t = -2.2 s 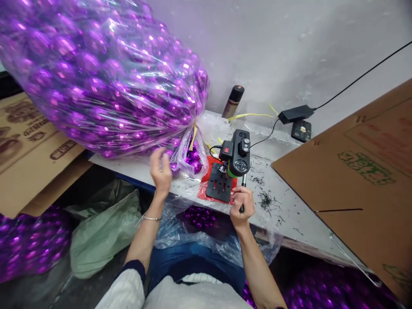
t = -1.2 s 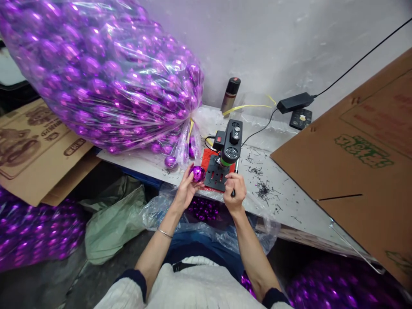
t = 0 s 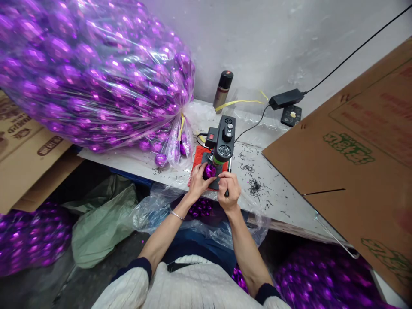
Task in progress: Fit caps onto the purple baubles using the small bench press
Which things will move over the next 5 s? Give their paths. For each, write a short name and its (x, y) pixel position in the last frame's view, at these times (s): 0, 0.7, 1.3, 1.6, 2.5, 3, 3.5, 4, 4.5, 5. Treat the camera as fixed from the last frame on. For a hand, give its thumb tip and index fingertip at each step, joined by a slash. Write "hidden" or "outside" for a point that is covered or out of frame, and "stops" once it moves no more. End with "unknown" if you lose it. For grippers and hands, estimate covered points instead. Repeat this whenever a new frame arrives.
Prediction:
black press lever handle: (227, 188) (237, 184) (229, 187) (228, 188) (237, 184) (230, 185) stops
shiny purple bauble: (210, 171) (212, 170) (212, 170) (212, 169) (209, 170) (192, 219) hidden hidden hidden hidden
shiny purple bauble: hidden hidden hidden hidden hidden hidden (185, 143) (203, 178) (209, 169) (213, 170)
left hand: (214, 176)/(208, 162) (216, 176)/(212, 162) (216, 178)/(213, 162) (216, 179)/(213, 163) (215, 180)/(209, 163) (184, 157)/(188, 152) (191, 145)/(187, 136) (202, 178)/(199, 170) (213, 174)/(207, 162) (216, 175)/(211, 163)
right hand: (223, 181)/(216, 183) (231, 171)/(223, 175) (225, 180)/(219, 183) (225, 182)/(218, 183) (232, 174)/(223, 181) (227, 177)/(220, 185) stops

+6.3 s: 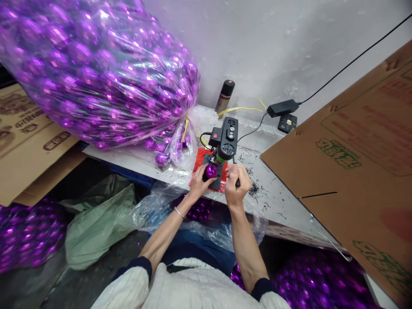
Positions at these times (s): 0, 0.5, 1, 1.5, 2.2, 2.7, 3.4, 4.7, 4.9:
black press lever handle: (238, 181) (231, 184) (229, 185) (233, 182) (233, 183) (240, 177) (235, 183) (226, 186) (236, 182)
shiny purple bauble: hidden hidden hidden (187, 165) (205, 172) (210, 171) stops
left hand: (216, 179)/(210, 165) (188, 169)/(193, 163) unknown
right hand: (233, 171)/(225, 178) (228, 175)/(221, 181) (226, 177)/(219, 182) (229, 174)/(222, 180) (229, 174)/(222, 178) (236, 165)/(228, 172) (230, 174)/(223, 178) (225, 180)/(218, 184) (232, 172)/(224, 177)

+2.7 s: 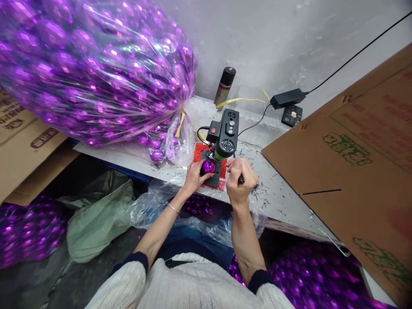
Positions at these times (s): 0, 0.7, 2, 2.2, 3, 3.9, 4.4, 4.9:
black press lever handle: (240, 178) (234, 183) (225, 185) (235, 182) (229, 183) (228, 183) (232, 183) (233, 182)
shiny purple bauble: hidden hidden hidden hidden hidden (186, 158) (201, 173) (203, 167)
left hand: (214, 175)/(207, 160) (216, 175)/(211, 160) (216, 173)/(211, 160) (215, 176)/(208, 161) (182, 130)/(185, 122) (181, 155)/(186, 150) (200, 173)/(198, 163) (207, 170)/(201, 161)
right hand: (235, 164)/(227, 172) (230, 173)/(221, 177) (223, 179)/(217, 183) (231, 171)/(222, 177) (226, 176)/(218, 181) (225, 176)/(217, 182) (227, 174)/(220, 179) (229, 173)/(222, 178)

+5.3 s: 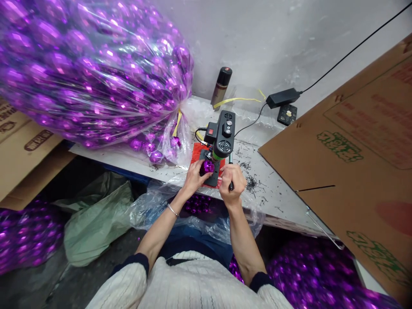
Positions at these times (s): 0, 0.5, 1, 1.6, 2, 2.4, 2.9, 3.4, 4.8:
black press lever handle: (231, 181) (231, 183) (227, 184) (226, 184) (221, 185) (232, 180) (229, 182) (229, 182) (238, 177)
shiny purple bauble: (208, 167) (211, 167) (211, 168) (211, 167) (209, 167) (206, 184) hidden hidden hidden
shiny purple bauble: (175, 143) (175, 143) (175, 143) (175, 143) (175, 143) (175, 143) (175, 142) (174, 141) (198, 162)
left hand: (211, 173)/(206, 160) (214, 173)/(210, 159) (213, 174)/(209, 160) (213, 174)/(209, 160) (212, 173)/(208, 160) (211, 195)/(206, 176) (179, 142)/(184, 140) (171, 135)/(173, 132) (203, 161)/(197, 156)
right hand: (227, 172)/(220, 177) (227, 172)/(220, 177) (223, 177)/(217, 180) (223, 179)/(216, 181) (220, 180)/(214, 183) (230, 169)/(222, 176) (225, 173)/(218, 180) (225, 173)/(218, 179) (231, 165)/(224, 172)

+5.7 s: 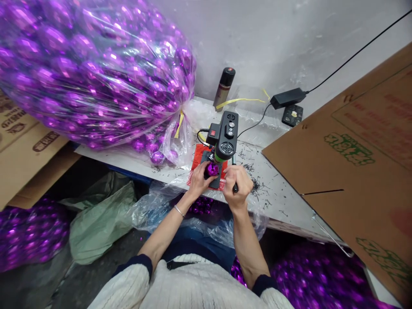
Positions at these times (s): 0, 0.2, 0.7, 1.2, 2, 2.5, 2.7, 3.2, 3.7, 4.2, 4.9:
shiny purple bauble: (212, 169) (214, 168) (213, 170) (213, 170) (206, 206) hidden hidden hidden hidden hidden hidden
shiny purple bauble: hidden hidden hidden hidden hidden hidden hidden (178, 129) (189, 169) (197, 175) (210, 168)
left hand: (217, 176)/(211, 164) (217, 177)/(212, 164) (217, 176)/(212, 164) (216, 175)/(211, 163) (211, 216)/(207, 196) (175, 141)/(180, 138) (173, 135)/(173, 124) (183, 131)/(179, 122) (182, 162)/(194, 166) (201, 178)/(197, 166) (213, 176)/(209, 161)
right hand: (231, 173)/(223, 178) (227, 176)/(220, 181) (224, 181)/(219, 183) (226, 181)/(219, 184) (229, 175)/(221, 182) (227, 176)/(220, 183) (226, 177)/(218, 182) (226, 177)/(219, 183) (230, 174)/(222, 180) (234, 168)/(225, 176) (231, 172)/(222, 176)

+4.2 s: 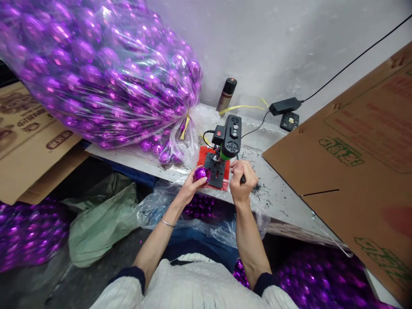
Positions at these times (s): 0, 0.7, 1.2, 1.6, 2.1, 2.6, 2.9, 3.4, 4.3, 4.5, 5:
black press lever handle: (243, 178) (240, 179) (239, 179) (233, 183) (232, 183) (231, 183) (237, 180) (235, 181) stops
shiny purple bauble: (202, 174) (213, 169) (216, 168) (216, 170) (216, 170) (215, 169) (215, 169) hidden hidden hidden hidden
shiny purple bauble: hidden hidden hidden hidden hidden hidden hidden hidden hidden (179, 130) (195, 164)
left hand: (206, 177)/(202, 166) (216, 176)/(212, 162) (219, 174)/(214, 161) (219, 175)/(214, 163) (219, 175)/(214, 162) (218, 175)/(214, 162) (219, 174)/(214, 161) (208, 192)/(206, 182) (178, 138)/(173, 132) (186, 131)/(182, 128) (190, 159)/(191, 157)
right hand: (238, 165)/(230, 173) (236, 169)/(227, 173) (235, 170)/(227, 173) (229, 176)/(223, 179) (229, 178)/(224, 180) (228, 179)/(221, 182) (235, 171)/(227, 176) (232, 172)/(224, 179) stops

